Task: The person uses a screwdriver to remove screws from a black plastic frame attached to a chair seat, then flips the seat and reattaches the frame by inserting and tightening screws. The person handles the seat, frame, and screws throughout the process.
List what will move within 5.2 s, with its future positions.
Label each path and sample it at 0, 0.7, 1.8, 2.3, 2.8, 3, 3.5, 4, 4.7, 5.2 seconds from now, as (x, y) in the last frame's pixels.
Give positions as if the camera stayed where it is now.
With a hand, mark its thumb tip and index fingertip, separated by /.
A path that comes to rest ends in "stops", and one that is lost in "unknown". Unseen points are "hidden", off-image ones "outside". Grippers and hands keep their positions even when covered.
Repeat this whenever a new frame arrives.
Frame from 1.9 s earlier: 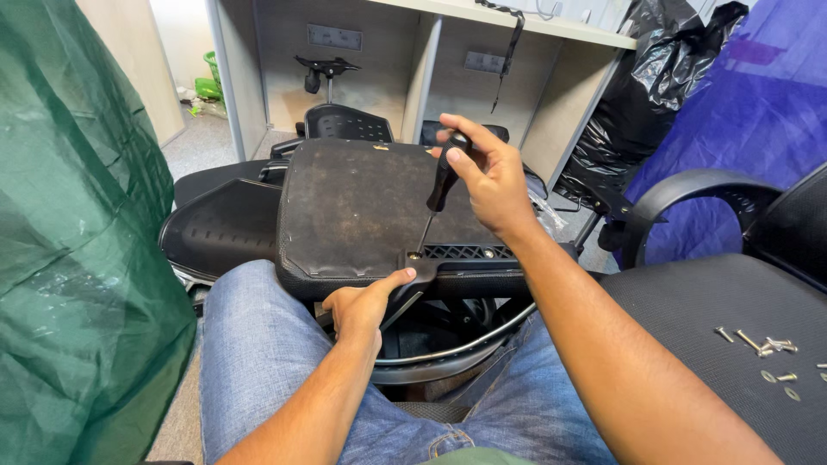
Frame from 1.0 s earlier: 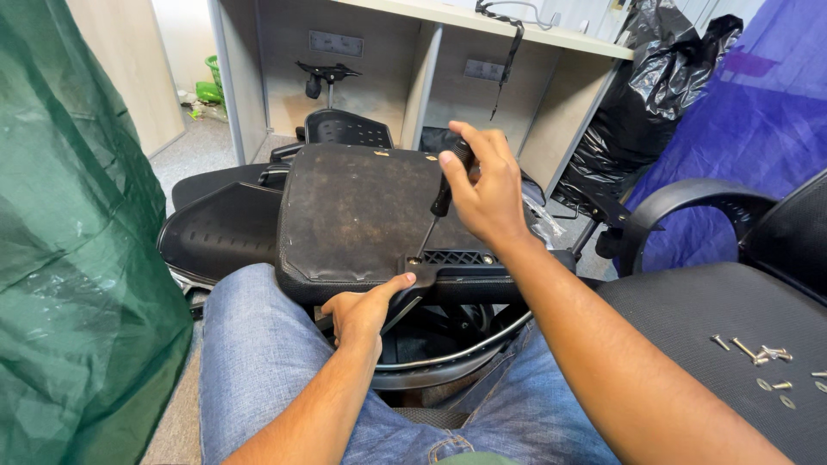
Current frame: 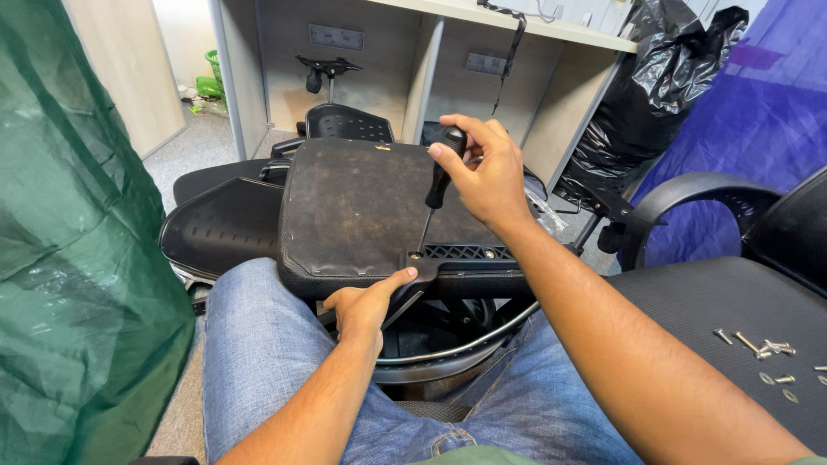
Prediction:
right hand: (437, 154)/(446, 123) (430, 153)/(440, 122) (431, 153)/(438, 132) (428, 159)/(441, 132) (433, 152)/(442, 129) (435, 146)/(442, 129) (439, 143)/(444, 126) (444, 136)/(443, 122) (448, 150)/(437, 119) (452, 155)/(442, 120)

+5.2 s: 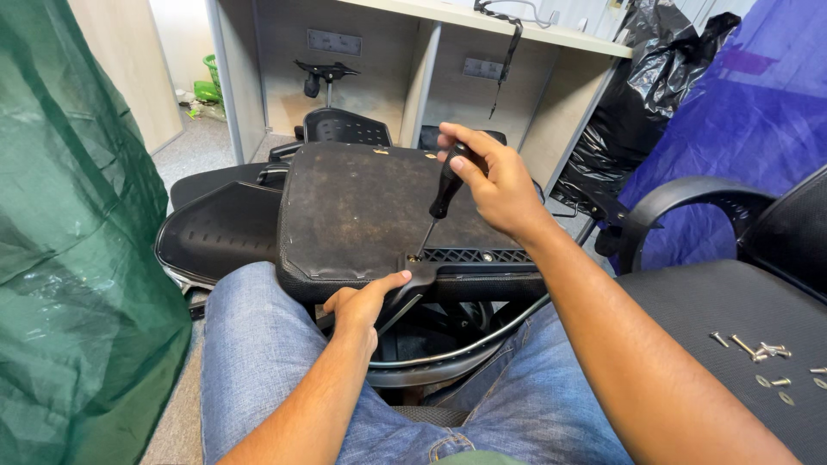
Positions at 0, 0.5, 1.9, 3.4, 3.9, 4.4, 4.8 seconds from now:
black-handled screwdriver: (445, 195) (439, 194) (444, 193) (453, 191) (459, 196) (428, 193) (434, 187)
left hand: (407, 279)/(329, 307) (388, 278)/(371, 290) (384, 275)/(365, 294) (412, 278)/(343, 306) (412, 280)/(360, 303) (414, 283)/(359, 307) (423, 288)/(327, 306)
right hand: (450, 160)/(440, 126) (452, 152)/(438, 126) (443, 147)/(449, 134) (461, 174)/(457, 133) (469, 160)/(468, 131) (414, 163)/(427, 140) (438, 160)/(425, 122)

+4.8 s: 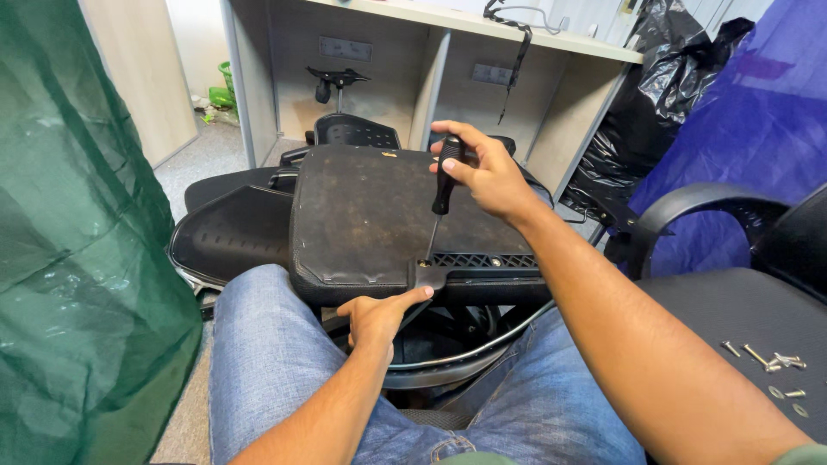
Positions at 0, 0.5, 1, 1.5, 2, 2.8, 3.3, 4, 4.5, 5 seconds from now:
black-handled screwdriver: (443, 194) (443, 197) (447, 201) (452, 200) (455, 194) (464, 210) (467, 215) (464, 211) (456, 209) (451, 208)
right hand: (447, 167)/(434, 128) (429, 166)/(445, 139) (451, 190)/(437, 144) (443, 182)/(462, 152) (468, 168)/(455, 136) (470, 199)/(475, 166) (464, 213)/(476, 190) (466, 200)/(469, 183) (451, 189)/(468, 174) (453, 195)/(453, 180)

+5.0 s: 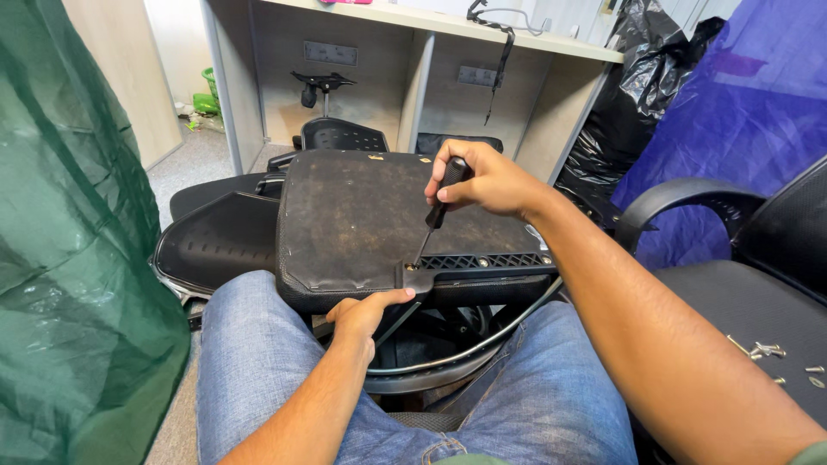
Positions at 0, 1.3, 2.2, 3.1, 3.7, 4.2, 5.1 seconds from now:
black-handled screwdriver: (439, 208) (440, 204) (440, 205) (416, 214) (410, 216) (425, 213) (425, 212)
metal screw: (411, 267) (409, 265) (406, 266) (404, 262) (398, 258) (400, 272) (394, 262)
left hand: (409, 295)/(332, 315) (410, 296)/(345, 310) (397, 296)/(366, 301) (387, 303)/(375, 316) (387, 304)/(376, 313) (386, 305)/(378, 313) (389, 300)/(357, 322)
right hand: (441, 195)/(441, 180) (444, 178)/(438, 171) (449, 165)/(434, 158) (423, 168)/(418, 183) (431, 165)/(440, 182) (446, 148)/(436, 171) (449, 167)/(430, 172)

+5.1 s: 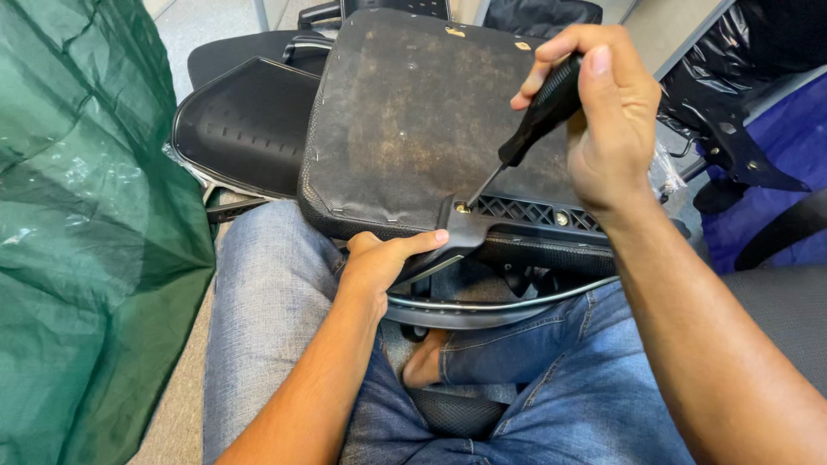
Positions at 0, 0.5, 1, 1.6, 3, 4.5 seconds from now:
black-handled screwdriver: (527, 134) (517, 135) (523, 145) (530, 128) (535, 133) (659, 150)
black chair seat: (452, 133) (452, 133) (452, 133) (452, 133) (452, 133) (471, 141)
black plastic armrest frame: (509, 226) (508, 225) (507, 232) (511, 228) (511, 226) (532, 232)
left hand: (440, 236)/(396, 249) (439, 238)/(412, 247) (433, 232)/(399, 246) (431, 231)/(411, 243) (422, 226)/(404, 248) (562, 230)/(536, 259)
right hand: (598, 56)/(551, 59) (554, 88)/(538, 62) (531, 74)/(546, 66) (538, 91)/(553, 36) (539, 115)/(567, 50) (684, 125)/(746, 83)

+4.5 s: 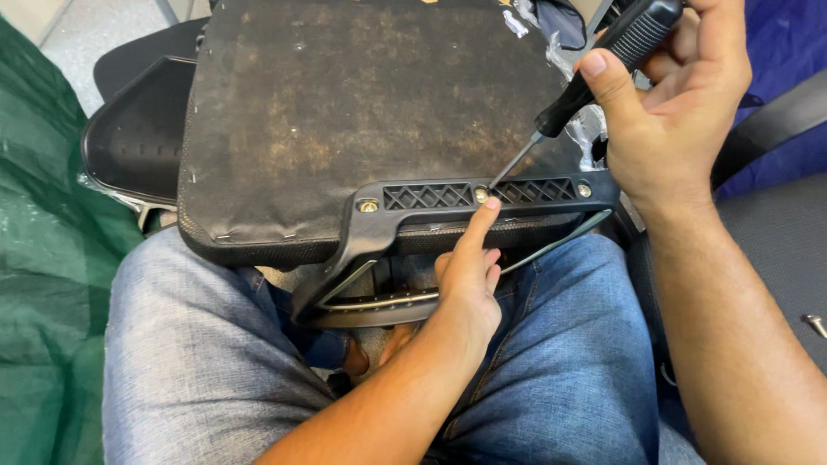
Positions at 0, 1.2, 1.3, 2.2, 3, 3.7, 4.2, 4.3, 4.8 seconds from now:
black-handled screwdriver: (569, 103) (559, 105) (555, 107) (526, 97) (533, 93) (531, 82) (508, 84) (504, 89) (525, 90)
metal screw: (482, 195) (483, 189) (482, 190) (465, 191) (474, 188) (483, 185) (480, 178) (479, 178) (483, 184)
left hand: (493, 206)/(480, 236) (488, 202)/(469, 230) (486, 204)/(467, 227) (467, 225)/(446, 248) (493, 188)/(479, 177) (528, 141)/(526, 116) (507, 136)/(527, 118) (509, 140)/(515, 125) (551, 150)/(526, 129)
right hand: (591, 70)/(655, 4) (557, 79)/outside (555, 87)/(630, 2) (542, 104)/(590, 12) (521, 69)/(555, 2) (515, 64)/(545, 1) (510, 37)/outside (494, 38)/(497, 6) (502, 58)/(522, 12)

